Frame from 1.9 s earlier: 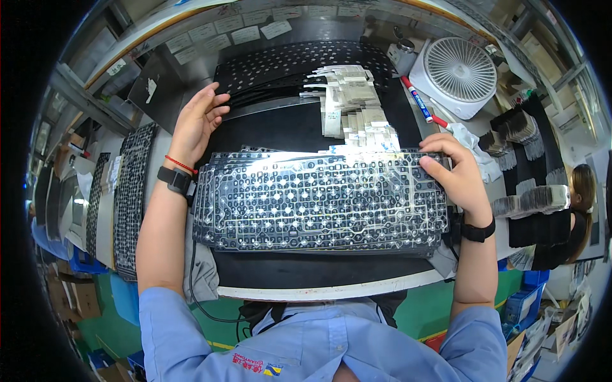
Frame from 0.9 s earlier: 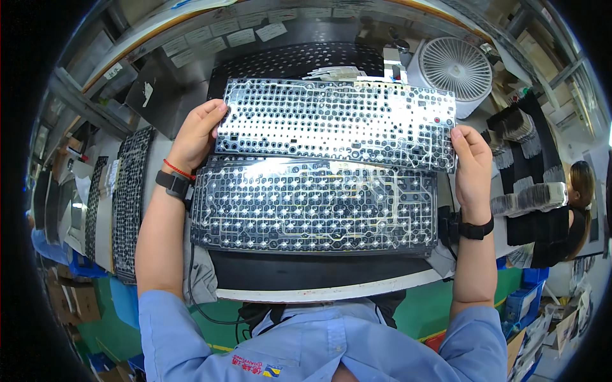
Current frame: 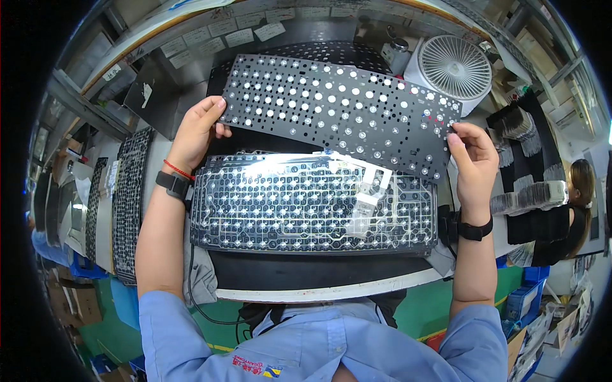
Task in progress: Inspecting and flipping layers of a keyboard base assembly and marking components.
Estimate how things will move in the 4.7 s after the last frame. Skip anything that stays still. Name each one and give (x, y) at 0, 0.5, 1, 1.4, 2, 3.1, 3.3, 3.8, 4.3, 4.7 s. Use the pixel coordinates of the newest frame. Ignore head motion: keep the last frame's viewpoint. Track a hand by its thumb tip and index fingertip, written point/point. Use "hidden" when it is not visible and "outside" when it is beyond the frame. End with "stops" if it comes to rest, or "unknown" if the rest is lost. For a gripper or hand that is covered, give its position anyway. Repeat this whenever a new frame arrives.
keyboard membrane sheet with black backing: (339, 111) (295, 64) (295, 64) (295, 64) (295, 64) hidden hidden hidden hidden hidden
keyboard membrane sheet with black backing: (316, 205) (317, 202) (336, 143) (333, 118) (343, 114) hidden hidden hidden hidden hidden
keyboard membrane sheet with black backing: hidden hidden (317, 208) (317, 208) (317, 208) (356, 145) (339, 130) (388, 98) (377, 114) (387, 79)
left hand: (222, 102)/(230, 104) (209, 96)/(224, 91) (232, 111)/(242, 116) (221, 103)/(229, 108) (222, 104)/(231, 105) (208, 106)/(218, 103) (198, 111)/(200, 105) (173, 88)/(189, 93) (187, 93)/(199, 88) (178, 94)/(190, 91)
right hand: (451, 138)/(453, 126) (416, 171)/(417, 153) (447, 130)/(445, 125) (451, 130)/(443, 125) (448, 139)/(451, 124) (434, 130)/(438, 128) (436, 123)/(433, 119) (450, 121)/(442, 120) (426, 132)/(431, 122) (393, 155)/(395, 136)

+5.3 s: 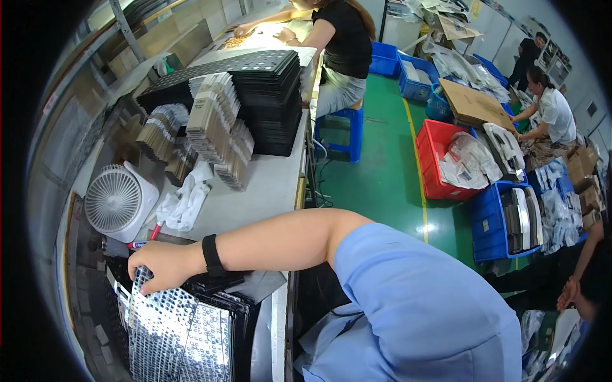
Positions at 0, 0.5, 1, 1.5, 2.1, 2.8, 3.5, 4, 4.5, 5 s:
keyboard membrane sheet with black backing: (161, 339) (137, 332) (143, 329) (145, 334) (125, 333) hidden hidden hidden hidden hidden
keyboard membrane sheet with black backing: (208, 349) (208, 349) (208, 349) (208, 349) (197, 347) (146, 329) (143, 330) (140, 361) stops
right hand: (147, 291)/(136, 275) (139, 287)/(135, 276) (134, 280)/(139, 278) (143, 294)/(135, 287) (176, 322)/(163, 305) (141, 280)/(144, 274) (142, 270)/(147, 268) (144, 252)/(146, 252) stops

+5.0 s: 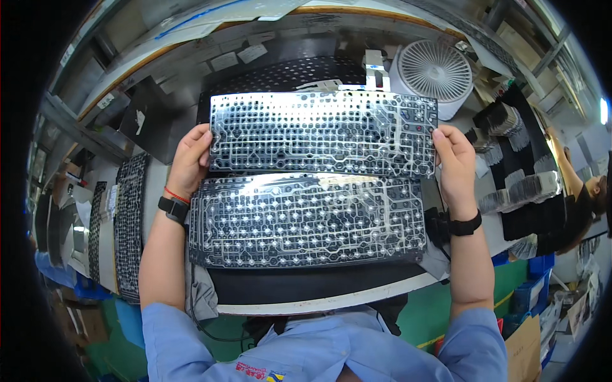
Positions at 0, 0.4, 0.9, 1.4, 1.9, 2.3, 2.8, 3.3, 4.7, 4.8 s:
keyboard membrane sheet with black backing: (323, 133) (319, 148) (315, 186) (311, 183) (324, 170) (322, 163) (322, 177) (305, 206) (281, 82) (281, 82)
keyboard membrane sheet with black backing: (308, 222) (308, 222) (308, 222) (308, 222) (325, 229) (308, 222) (294, 221) (294, 221) (329, 189) (329, 190)
left hand: (209, 133)/(219, 128) (186, 122)/(211, 122) (206, 128)/(227, 125) (212, 130)/(226, 120) (220, 147)/(234, 144) (216, 134)/(229, 143) (221, 135)/(232, 140) (210, 132)/(218, 142) (305, 259)/(322, 207) (307, 262)/(323, 209)
right hand: (436, 133)/(430, 130) (456, 136)/(437, 133) (422, 145)/(418, 139) (404, 170)/(404, 155) (421, 146)/(420, 140) (431, 145)/(425, 128) (448, 156)/(418, 120) (471, 143)/(423, 116) (416, 139)/(415, 146) (416, 139)/(414, 147)

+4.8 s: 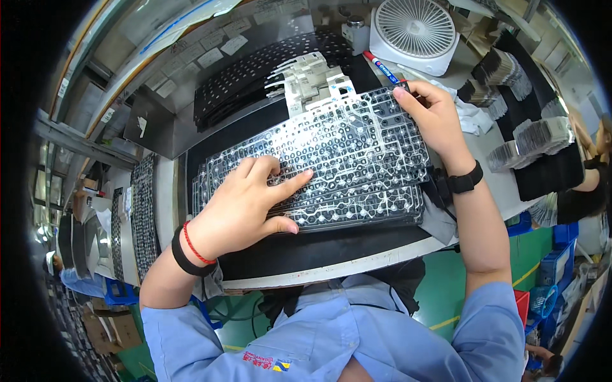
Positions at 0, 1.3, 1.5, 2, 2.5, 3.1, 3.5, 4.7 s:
keyboard membrane sheet with black backing: (320, 158) (320, 133) (310, 119) (283, 98) (287, 111) (244, 68) stops
keyboard membrane sheet with black backing: hidden (311, 182) (311, 182) (311, 182) (311, 182) (311, 182) (310, 140) (292, 115)
left hand: (295, 228)/(306, 173) (187, 103)/(208, 100) (198, 125)/(212, 121) (195, 120)/(201, 122) (207, 120)/(215, 109) (188, 111)/(194, 103) (210, 120)/(224, 125) (181, 111)/(205, 111)
right hand: (396, 92)/(399, 102) (409, 80)/(410, 95) (416, 80)/(412, 91) (419, 89)/(413, 88) (413, 101)/(414, 85) (403, 98)/(400, 90) (406, 96)/(406, 97) (436, 77)/(416, 85)

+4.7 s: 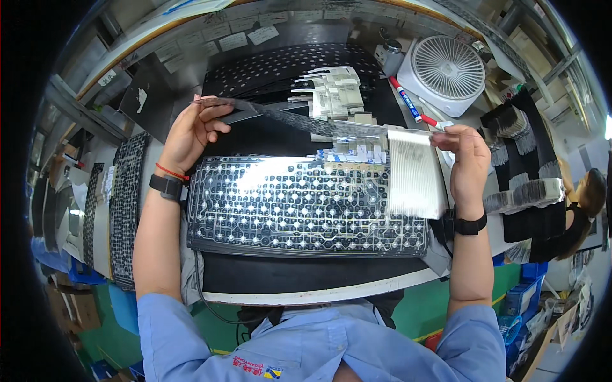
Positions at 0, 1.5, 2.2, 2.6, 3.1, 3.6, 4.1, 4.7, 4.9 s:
keyboard membrane sheet with black backing: (320, 129) (338, 136) (292, 73) (288, 66) stops
keyboard membrane sheet with black backing: (308, 205) (308, 205) (308, 205) (297, 185) (328, 162) (327, 151) (328, 148) (325, 120) (329, 106)
left hand: (193, 94)/(219, 99) (224, 111)/(234, 119) (194, 98)/(204, 101) (199, 100)/(213, 93) (208, 101)/(233, 106) (217, 110)/(229, 117) (219, 111)/(232, 115) (215, 106)/(224, 112) (207, 104)/(216, 112)
right hand: (468, 129)/(445, 129) (460, 134)/(457, 117) (444, 127)/(433, 117) (411, 168)/(402, 147) (442, 133)/(444, 118) (450, 128)/(447, 108) (438, 131)/(437, 116) (440, 131)/(431, 124) (449, 133)/(442, 127)

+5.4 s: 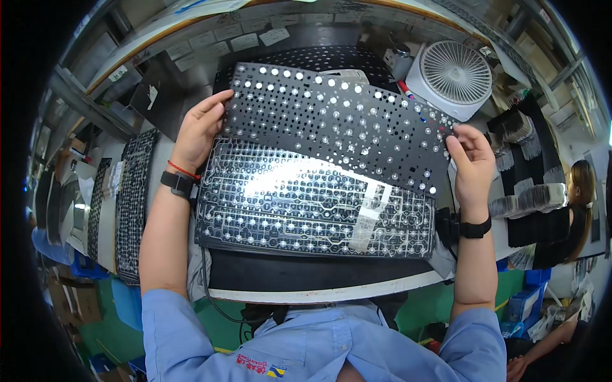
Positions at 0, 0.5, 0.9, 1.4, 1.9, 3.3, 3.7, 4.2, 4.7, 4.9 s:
keyboard membrane sheet with black backing: (339, 124) (328, 98) (301, 68) (301, 68) (301, 68) (301, 68) (301, 68) (301, 68) hidden hidden
keyboard membrane sheet with black backing: (316, 189) (316, 189) (317, 186) (320, 185) (342, 147) (342, 122) (339, 108) (340, 126) (324, 93) (303, 70)
left hand: (219, 104)/(231, 92) (216, 98)/(224, 106) (212, 99)/(225, 98) (222, 99)/(245, 110) (241, 117)/(246, 121) (235, 110)/(242, 112) (225, 108)/(230, 106) (224, 105)/(233, 101) (216, 99)/(227, 104) (213, 95)/(223, 95)
right hand: (453, 140)/(454, 124) (458, 138)/(458, 116) (423, 155)/(418, 149) (423, 157)/(422, 150) (455, 132)/(447, 128) (452, 132)/(444, 126) (451, 137)/(443, 130) (444, 139)/(456, 110) (453, 136)/(459, 112) (445, 143)/(447, 118)

